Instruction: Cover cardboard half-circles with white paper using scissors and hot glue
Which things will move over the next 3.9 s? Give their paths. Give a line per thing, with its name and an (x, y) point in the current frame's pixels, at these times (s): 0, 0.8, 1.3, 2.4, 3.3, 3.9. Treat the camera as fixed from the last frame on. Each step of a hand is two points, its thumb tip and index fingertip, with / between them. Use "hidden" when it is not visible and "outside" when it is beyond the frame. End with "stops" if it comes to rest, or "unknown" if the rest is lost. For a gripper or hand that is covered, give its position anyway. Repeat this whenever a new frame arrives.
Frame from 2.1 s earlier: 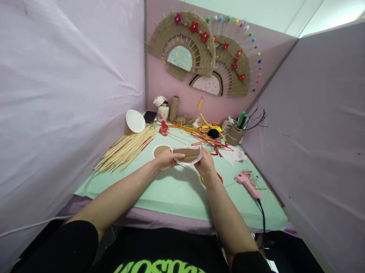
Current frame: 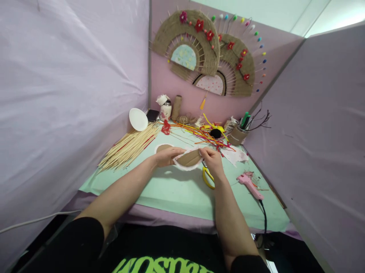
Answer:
left hand: (188, 154)/(190, 156) (191, 157)/(189, 157) (190, 156)/(187, 156) (190, 156)/(188, 153) (190, 158)/(188, 154) (188, 151)/(185, 150)
right hand: (199, 149)/(200, 158) (195, 150)/(191, 153) (193, 151)/(191, 153) (195, 149)/(193, 156) (194, 149)/(193, 158) (196, 150)/(193, 152)

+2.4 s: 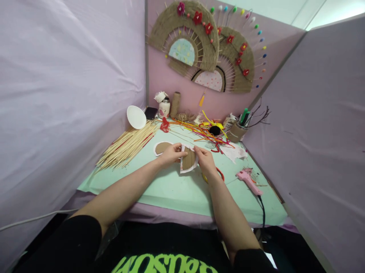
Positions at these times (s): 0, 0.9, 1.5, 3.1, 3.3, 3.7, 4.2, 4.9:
cardboard half-circle with white paper: (189, 159) (188, 159) (186, 158) (184, 150) (184, 149) (184, 149) (186, 153) (187, 153)
pink hot glue gun: (248, 180) (248, 180) (248, 180) (247, 177) (246, 176) (257, 163) (208, 158) (204, 159)
left hand: (190, 153)/(187, 150) (190, 155)/(187, 152) (187, 148)/(185, 147) (183, 143)/(184, 140) (182, 143)/(183, 139) (182, 143)/(184, 139) (185, 147)/(187, 143) (187, 148)/(186, 145)
right hand: (194, 146)/(192, 153) (193, 147)/(192, 155) (195, 148)/(192, 150) (246, 181)/(250, 178) (244, 181)/(249, 179) (253, 169)/(249, 168) (209, 165)/(201, 164) (204, 165)/(197, 169)

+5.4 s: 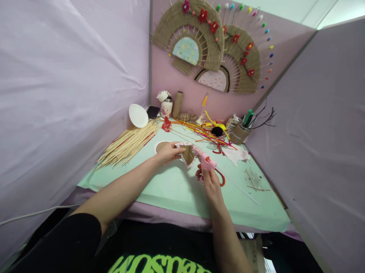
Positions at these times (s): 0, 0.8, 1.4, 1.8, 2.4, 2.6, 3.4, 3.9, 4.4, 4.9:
cardboard half-circle with white paper: (187, 154) (187, 152) (187, 152) (186, 151) (186, 149) (186, 148) (185, 146) (184, 146) (185, 146) (189, 157)
pink hot glue gun: (205, 160) (206, 160) (206, 160) (206, 160) (206, 160) (206, 160) (205, 161) (204, 161) (241, 168) (243, 175)
left hand: (188, 149)/(188, 145) (186, 148)/(187, 144) (186, 147)/(187, 143) (186, 146)/(186, 142) (185, 145)/(184, 140) (184, 144)/(184, 140) (183, 142)/(183, 138) (182, 141)/(182, 137) (181, 141)/(182, 137) (186, 150)/(188, 146)
right hand: (204, 167)/(198, 169) (205, 167)/(198, 170) (205, 167)/(199, 171) (205, 167)/(199, 172) (205, 167)/(199, 172) (205, 167)/(199, 173) (204, 167)/(199, 174) (204, 168)/(199, 175) (238, 171)/(238, 174) (228, 158)/(225, 153)

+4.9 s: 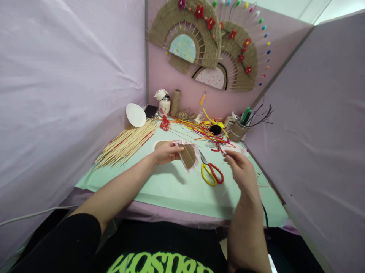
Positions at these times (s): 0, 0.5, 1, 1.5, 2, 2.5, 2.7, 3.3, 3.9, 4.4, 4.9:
cardboard half-circle with white paper: (188, 155) (191, 163) (189, 161) (189, 160) (191, 161) (190, 158) (190, 158) (190, 157) stops
pink hot glue gun: (242, 173) (245, 181) stops
left hand: (184, 149)/(187, 145) (190, 158)/(191, 154) (190, 154)/(188, 150) (190, 155)/(186, 147) (192, 154)/(186, 148) (189, 150)/(183, 146) (189, 150)/(183, 147) (189, 152)/(182, 147) (187, 147)/(181, 144) stops
right hand: (226, 156)/(224, 152) (192, 150)/(193, 154) (195, 149)/(194, 153) (194, 148)/(192, 154) (199, 146)/(192, 152) (196, 148)/(193, 153) (195, 149)/(195, 156) (195, 149)/(193, 153) (195, 149)/(194, 158) (202, 146)/(193, 155) (195, 149)/(193, 155)

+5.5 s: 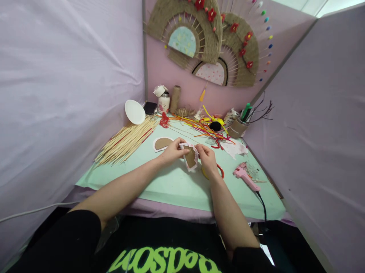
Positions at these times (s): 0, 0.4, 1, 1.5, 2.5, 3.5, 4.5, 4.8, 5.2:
cardboard half-circle with white paper: (190, 156) (190, 160) (188, 151) (186, 152) (184, 149) (184, 149) (187, 146) stops
pink hot glue gun: (245, 177) (245, 177) (245, 177) (245, 177) (245, 177) (252, 161) (212, 158) stops
left hand: (192, 151)/(186, 145) (192, 155)/(189, 148) (188, 144)/(182, 142) (189, 148)/(187, 149) (186, 146)/(186, 144) (187, 148)/(187, 139) stops
right hand: (196, 146)/(193, 150) (194, 147)/(192, 152) (197, 143)/(193, 153) (192, 148)/(190, 152) (229, 158)/(228, 155) (251, 165)/(248, 161) (212, 166)/(207, 162) stops

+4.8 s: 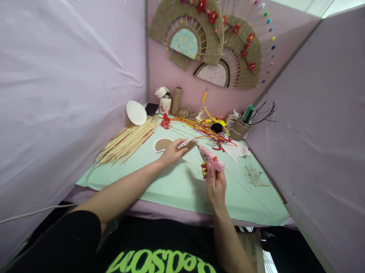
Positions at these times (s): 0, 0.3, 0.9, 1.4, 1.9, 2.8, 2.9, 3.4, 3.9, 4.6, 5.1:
cardboard half-circle with white paper: (188, 147) (189, 147) (189, 147) (190, 148) (189, 149) (190, 150) (190, 150) (190, 148) (185, 149) (190, 155) (191, 156)
pink hot glue gun: (211, 159) (212, 159) (212, 159) (212, 160) (210, 160) (209, 160) (209, 160) (209, 160) (239, 158) (253, 182) (253, 182)
left hand: (187, 149)/(190, 142) (187, 150)/(190, 143) (187, 150)/(191, 143) (187, 151)/(191, 143) (188, 152)/(192, 145) (189, 154)/(193, 147) (188, 153)/(193, 147) (189, 152)/(192, 145) (189, 148)/(188, 143) (191, 155)/(193, 149) (193, 158)/(193, 153)
right hand: (210, 168)/(205, 164) (211, 168)/(206, 166) (210, 168)/(206, 167) (210, 169)/(206, 168) (208, 170)/(204, 169) (208, 170)/(203, 170) (208, 170)/(203, 170) (208, 170)/(204, 170) (234, 164)/(235, 163) (214, 150)/(212, 153) (200, 150)/(200, 155)

